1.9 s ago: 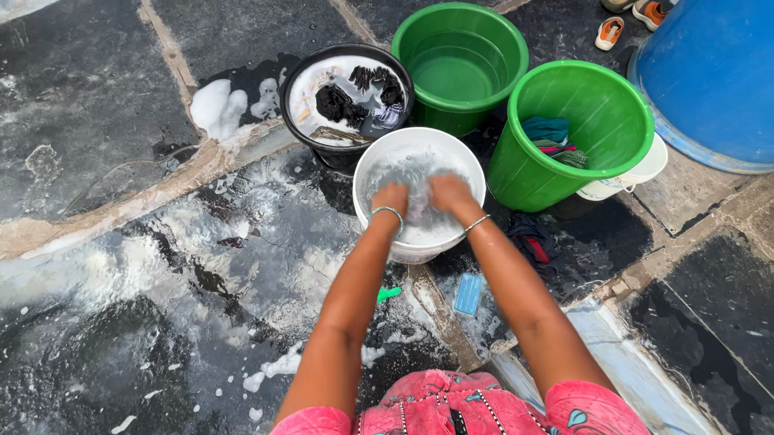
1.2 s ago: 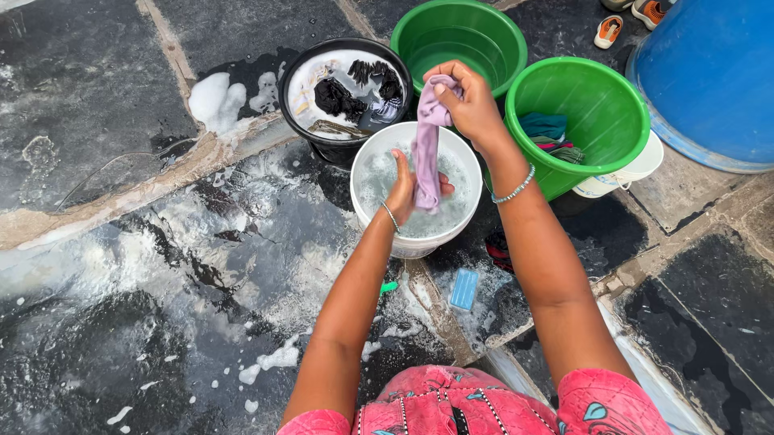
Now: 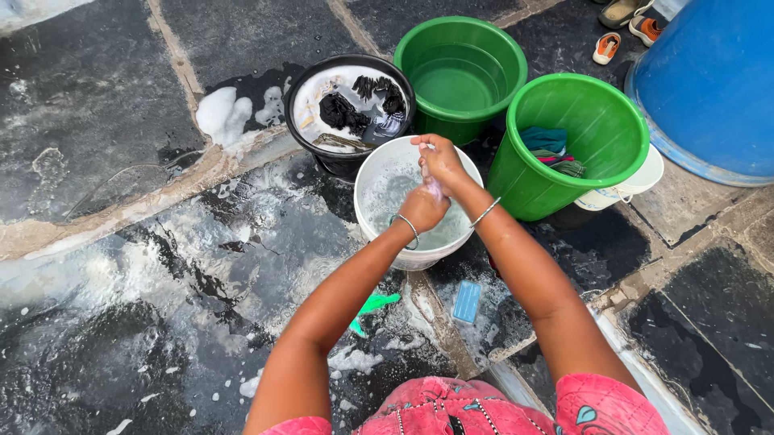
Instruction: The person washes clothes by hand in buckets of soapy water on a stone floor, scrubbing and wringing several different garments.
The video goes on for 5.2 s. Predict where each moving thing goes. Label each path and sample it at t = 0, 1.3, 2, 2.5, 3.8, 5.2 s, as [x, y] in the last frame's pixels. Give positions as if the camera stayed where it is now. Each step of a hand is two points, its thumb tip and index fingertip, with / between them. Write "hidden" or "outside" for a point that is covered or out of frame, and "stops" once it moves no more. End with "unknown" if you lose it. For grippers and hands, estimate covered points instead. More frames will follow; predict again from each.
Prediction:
small lilac cloth: [432, 185] [542, 147] stops
black garment: [341, 112] [341, 112] [341, 112] [341, 112] [297, 202] [293, 200]
black bucket: [351, 110] [351, 110] [332, 117] [319, 143] [297, 199] [297, 199]
left hand: [447, 200]/[441, 202] [354, 153]/[354, 155] [365, 168]/[347, 164] [359, 195]/[341, 191] [315, 213]/[308, 208] [285, 197]/[287, 185]
right hand: [420, 146]/[413, 144] [419, 145]/[431, 138] [421, 141]/[435, 144] [422, 144]/[432, 144] [335, 213]/[322, 206] [319, 182]/[315, 176]

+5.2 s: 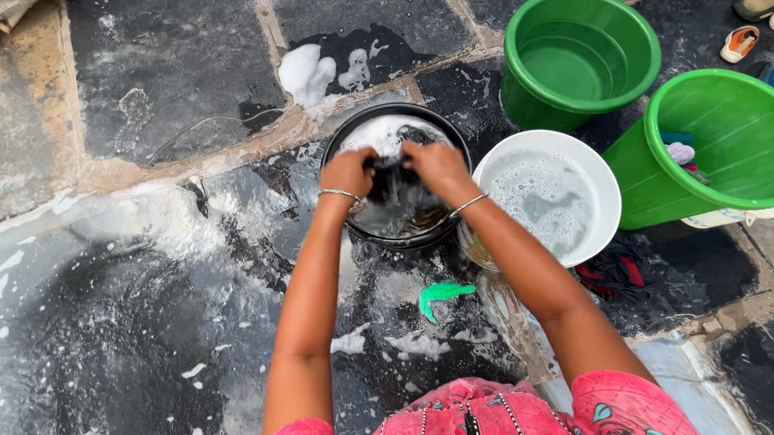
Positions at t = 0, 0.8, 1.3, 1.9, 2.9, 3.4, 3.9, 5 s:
black garment: [389, 179] [394, 195] [393, 168] [386, 184] [392, 186] [458, 177] [568, 189] [601, 168]
left hand: [369, 172]/[373, 160] [388, 208]/[382, 199] [348, 142]/[372, 135] [352, 172]/[394, 152] [419, 195]/[414, 195] [465, 173]/[454, 172] [536, 185]/[520, 166] [509, 130]/[510, 113]
right hand: [409, 161]/[406, 154] [398, 199]/[400, 183] [384, 127]/[379, 96] [387, 184]/[385, 164] [385, 167]/[384, 150] [453, 150]/[470, 110] [564, 181]/[565, 177] [604, 142]/[627, 123]

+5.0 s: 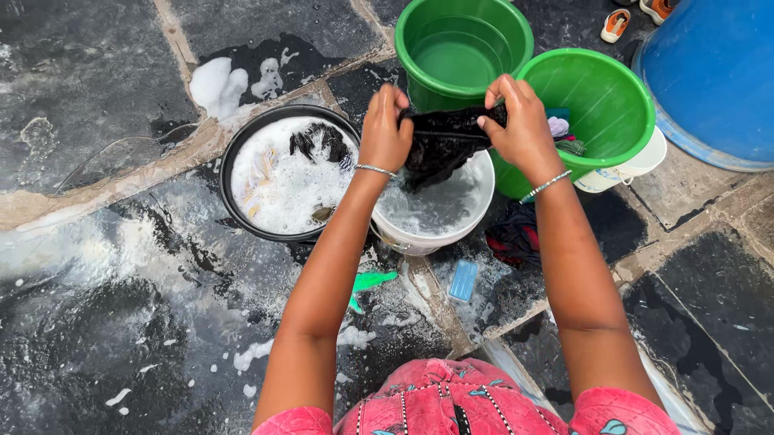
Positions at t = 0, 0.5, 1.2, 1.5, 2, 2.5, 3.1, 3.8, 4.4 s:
black garment: [443, 143] [428, 166] [439, 167] [439, 171] [440, 178] [458, 136] [463, 158] [463, 169] [429, 156]
left hand: [402, 121]/[398, 104] [411, 196]/[419, 190] [415, 129]/[425, 123] [424, 194]/[421, 192] [464, 117]/[458, 98] [416, 138]/[441, 143] [438, 162]/[482, 165] [470, 177]/[488, 170] [447, 183]/[427, 175]
right hand: [483, 124]/[496, 105] [447, 211]/[434, 186] [467, 151]/[460, 122] [436, 204]/[430, 193] [437, 163]/[454, 99] [467, 56]/[461, 29] [453, 100]/[446, 80] [482, 144]/[455, 131] [431, 160]/[434, 147]

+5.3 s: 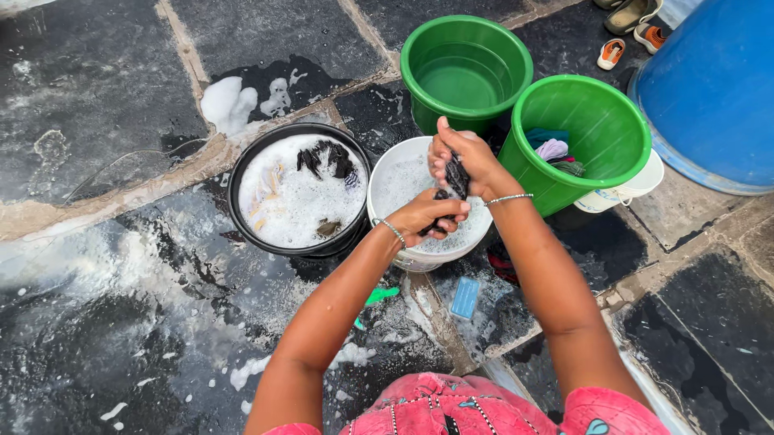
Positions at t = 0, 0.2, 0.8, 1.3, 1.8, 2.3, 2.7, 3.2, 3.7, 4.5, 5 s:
black garment: [453, 184] [445, 188] [440, 176] [469, 155] [475, 131] [548, 150] stops
olive-brown cloth: [328, 227] [328, 227] [328, 227] [328, 227] [328, 227] [328, 227] [328, 227] [322, 210] [316, 192] [310, 180] hidden
left hand: [466, 208]/[458, 211] [462, 205]/[458, 205] [447, 186]/[426, 153] [418, 204]/[410, 192] [416, 203]/[411, 206] [414, 201]/[409, 205] [390, 193]/[382, 179] [345, 232]/[327, 212] [319, 161]/[313, 154] [278, 170]/[283, 163] [315, 204]/[309, 197]
right hand: [443, 119]/[449, 157] [434, 123]/[440, 154] [446, 124]/[438, 153] [492, 94]/[495, 116] [510, 118]/[499, 101] [554, 113]/[544, 103] [380, 179]/[377, 175] [364, 213]/[364, 207] [367, 208]/[368, 208] [349, 167]/[346, 155] [347, 207]/[344, 201]

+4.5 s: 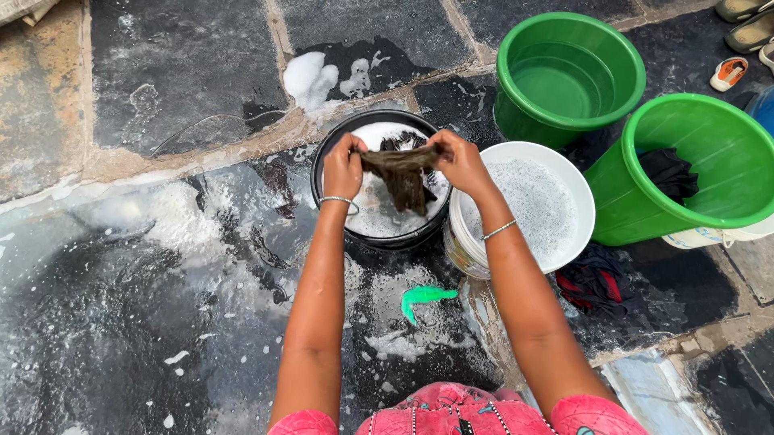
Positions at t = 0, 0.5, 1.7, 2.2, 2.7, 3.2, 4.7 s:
olive-brown cloth: [402, 173] hidden [390, 194] [396, 174] [406, 190] [417, 185] [522, 194]
left hand: [356, 153]/[362, 147] [379, 191]/[375, 182] [371, 186]/[371, 185] [346, 126]/[366, 129] [368, 183]/[422, 178] [411, 186]/[426, 186] [482, 172]/[478, 165]
right hand: [428, 160]/[427, 147] [411, 198]/[407, 192] [409, 189]/[408, 175] [393, 151]/[386, 131] [407, 140]/[394, 125] [423, 158]/[409, 153] [562, 201]/[562, 190]

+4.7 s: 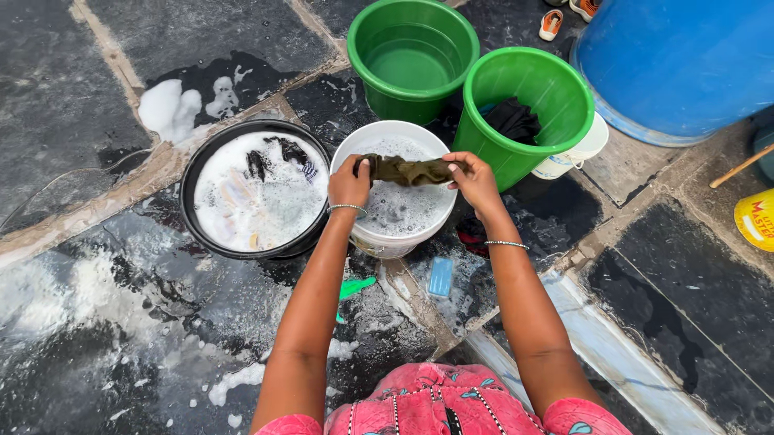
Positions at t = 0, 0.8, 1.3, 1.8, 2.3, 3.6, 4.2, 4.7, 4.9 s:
olive-brown cloth: [409, 170] [403, 178] [408, 185] [400, 191] [410, 148] [420, 182] [423, 174] [496, 104] [496, 104]
left hand: [369, 160]/[365, 155] [387, 175]/[387, 164] [405, 195]/[392, 182] [392, 184]/[383, 182] [354, 115]/[371, 96] [437, 199]/[443, 204] [428, 179]/[414, 176] [319, 183]/[310, 169] [320, 206]/[323, 173]
right hand: [444, 167]/[442, 158] [411, 155]/[418, 158] [406, 179]/[421, 169] [416, 176]/[411, 173] [400, 125]/[401, 104] [401, 133]/[390, 135] [421, 128]/[414, 136] [416, 109]/[417, 104] [330, 182]/[328, 178]

